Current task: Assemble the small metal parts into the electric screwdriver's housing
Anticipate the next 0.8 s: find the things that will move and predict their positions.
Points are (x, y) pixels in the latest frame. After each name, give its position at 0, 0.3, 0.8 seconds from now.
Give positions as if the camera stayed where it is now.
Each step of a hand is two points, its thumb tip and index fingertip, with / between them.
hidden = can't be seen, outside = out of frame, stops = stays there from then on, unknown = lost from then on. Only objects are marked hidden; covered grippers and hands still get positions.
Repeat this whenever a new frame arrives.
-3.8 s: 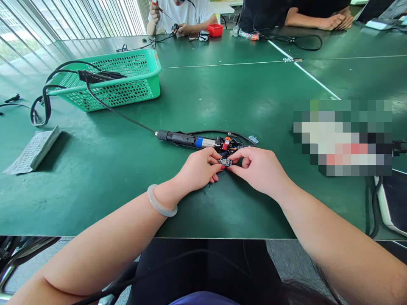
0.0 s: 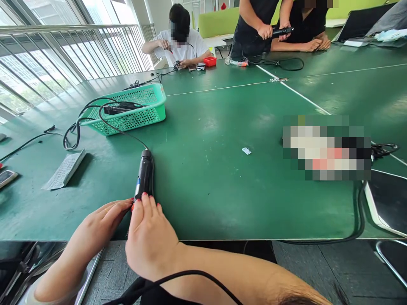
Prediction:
black and blue electric screwdriver: (142, 184) (124, 191) (119, 193)
left hand: (128, 215)/(131, 205) (110, 221)/(116, 210) (100, 232)/(109, 217)
right hand: (137, 223)/(138, 200) (112, 240)/(120, 196) (106, 245)/(107, 208)

